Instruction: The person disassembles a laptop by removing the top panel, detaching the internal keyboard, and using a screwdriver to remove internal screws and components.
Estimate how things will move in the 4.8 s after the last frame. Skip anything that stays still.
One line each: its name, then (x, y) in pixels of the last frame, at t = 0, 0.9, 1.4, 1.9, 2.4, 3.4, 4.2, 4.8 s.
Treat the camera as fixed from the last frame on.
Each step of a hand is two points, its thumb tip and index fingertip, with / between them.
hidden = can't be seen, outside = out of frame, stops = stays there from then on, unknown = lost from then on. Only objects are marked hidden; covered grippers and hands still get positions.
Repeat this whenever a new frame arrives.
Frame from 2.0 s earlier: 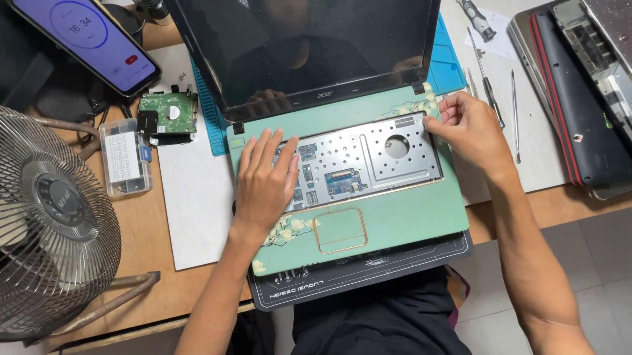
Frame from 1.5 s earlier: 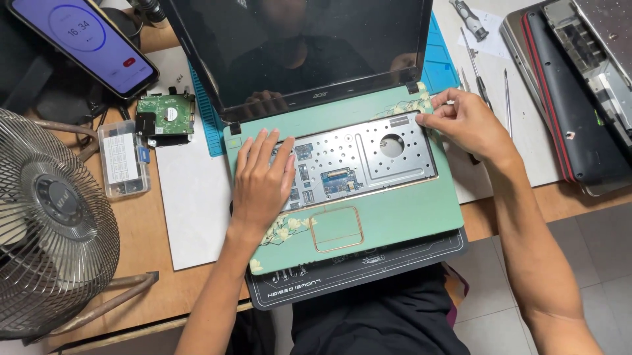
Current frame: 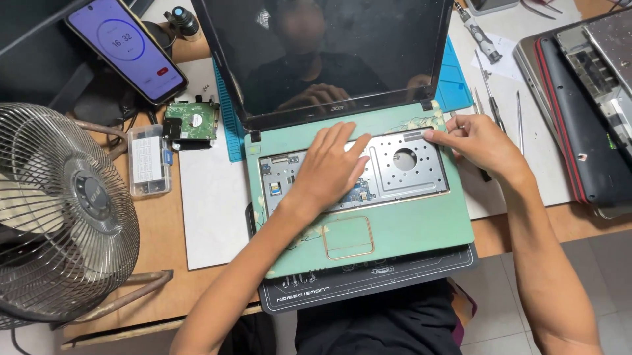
Acer laptop with mint-green top panel and black underside: (342, 143) (342, 146) (339, 147) (340, 148) (341, 146) (338, 146) (351, 151) (351, 160)
left hand: (365, 160)/(366, 139) (413, 141)/(415, 136) (427, 172)/(404, 174) (428, 172)/(403, 174) (428, 174)/(405, 172) (417, 196)/(411, 173) (265, 264)/(276, 248) (244, 263)/(260, 249)
right hand: (425, 134)/(455, 146) (434, 131)/(450, 142) (431, 132)/(447, 141) (431, 129)/(447, 142) (427, 135)/(442, 144) (432, 101)/(450, 93) (431, 60)/(433, 33) (425, 81)/(427, 61)

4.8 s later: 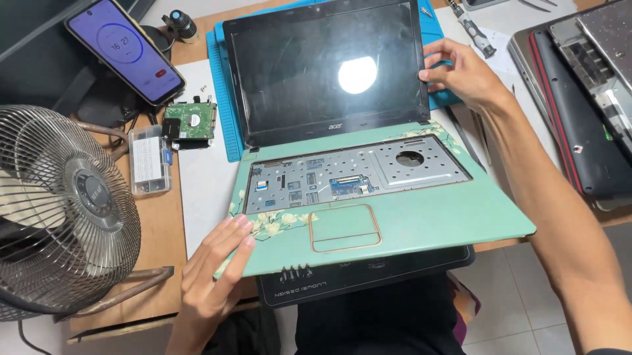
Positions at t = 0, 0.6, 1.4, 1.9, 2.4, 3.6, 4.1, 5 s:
Acer laptop with mint-green top panel and black underside: (346, 153) (348, 167) (347, 144) (322, 90) (303, 85) (286, 80) (284, 86) (286, 81)
left hand: (240, 254)/(255, 240) (239, 274)/(251, 247) (249, 211)/(224, 198) (212, 57)/(179, 68) (209, 17)/(194, 25) (199, 72)/(200, 78) (199, 81)/(199, 72) (218, 113)/(208, 101)
right hand: (420, 74)/(422, 54) (408, 89)/(410, 67) (513, 109)/(444, 123) (436, 107)/(435, 88) (421, 85)/(436, 90) (458, 74)/(461, 85) (449, 73)/(451, 83) (486, 88)/(481, 88)

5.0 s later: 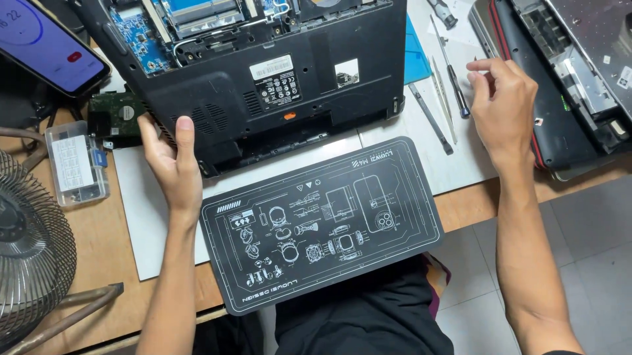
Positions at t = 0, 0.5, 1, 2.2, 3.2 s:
black screwdriver with blue cap: (452, 74) (475, 65) (473, 161) (443, 167) (443, 161)
left hand: (182, 118)/(168, 103) (199, 132)/(146, 114) (338, 161)/(327, 157) (360, 143)/(370, 131) (364, 142)/(374, 127)
right hand: (472, 73)/(467, 73) (480, 77)/(488, 55) (471, 171)/(488, 172) (429, 176)/(456, 184) (444, 185)/(479, 204)

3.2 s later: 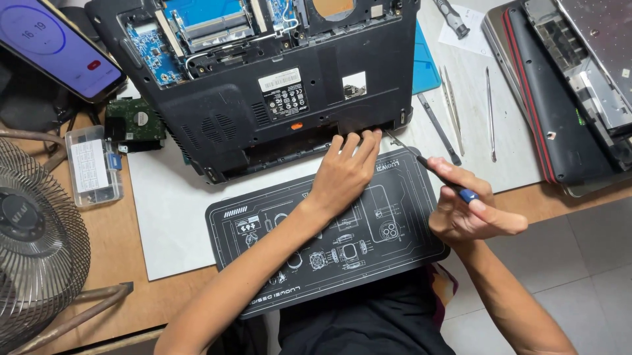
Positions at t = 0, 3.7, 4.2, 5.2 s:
black screwdriver with blue cap: (433, 168) (490, 140) (452, 137) (381, 175)
right hand: (443, 191)/(477, 212) (527, 140)/(578, 145) (494, 133)/(533, 127) (402, 185)/(439, 206)

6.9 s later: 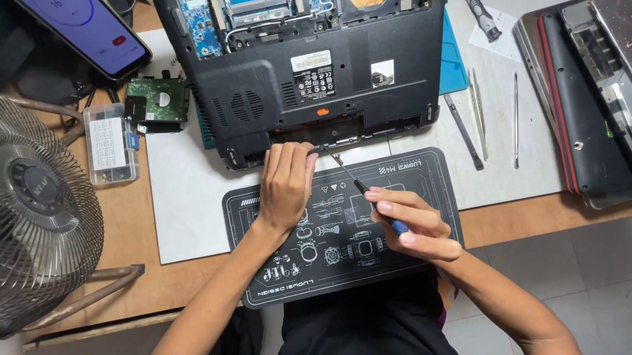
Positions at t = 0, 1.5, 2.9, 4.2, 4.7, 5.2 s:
Acer laptop with mint-green top panel and black underside: (306, 69) (360, 74) (360, 74) (311, 49) stops
black screwdriver with blue cap: (365, 191) (622, 166) (537, 121) (352, 181) stops
left hand: (314, 153)/(311, 151) (536, 162)/(552, 163) (458, 138)/(475, 132) (322, 147)/(321, 144) stops
right hand: (374, 218)/(389, 242) outside (553, 123)/(626, 106) (356, 200)/(371, 221) (352, 212)/(371, 230) (355, 204)/(372, 221)

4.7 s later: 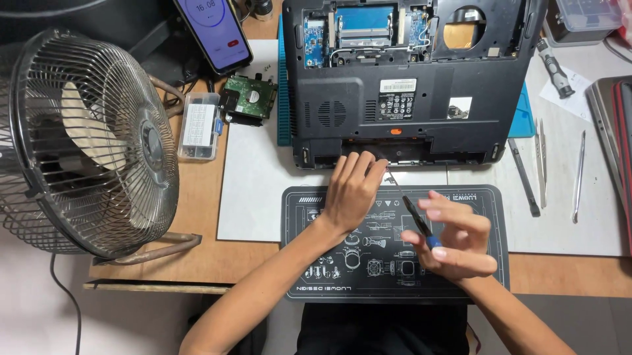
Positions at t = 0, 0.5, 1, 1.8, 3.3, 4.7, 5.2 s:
black screwdriver with blue cap: (412, 208) (413, 204) (420, 199) (464, 195) (435, 202) hidden hidden
left hand: (382, 168)/(383, 165) (383, 168)/(386, 164) (384, 168)/(386, 161) (380, 164)/(381, 158) (403, 190)/(398, 156) outside/(344, 9) outside/(345, 7)
right hand: (411, 233)/(431, 253) (416, 226)/(433, 244) (422, 215)/(446, 233) (479, 203)/(529, 231) (445, 211)/(489, 235) unknown

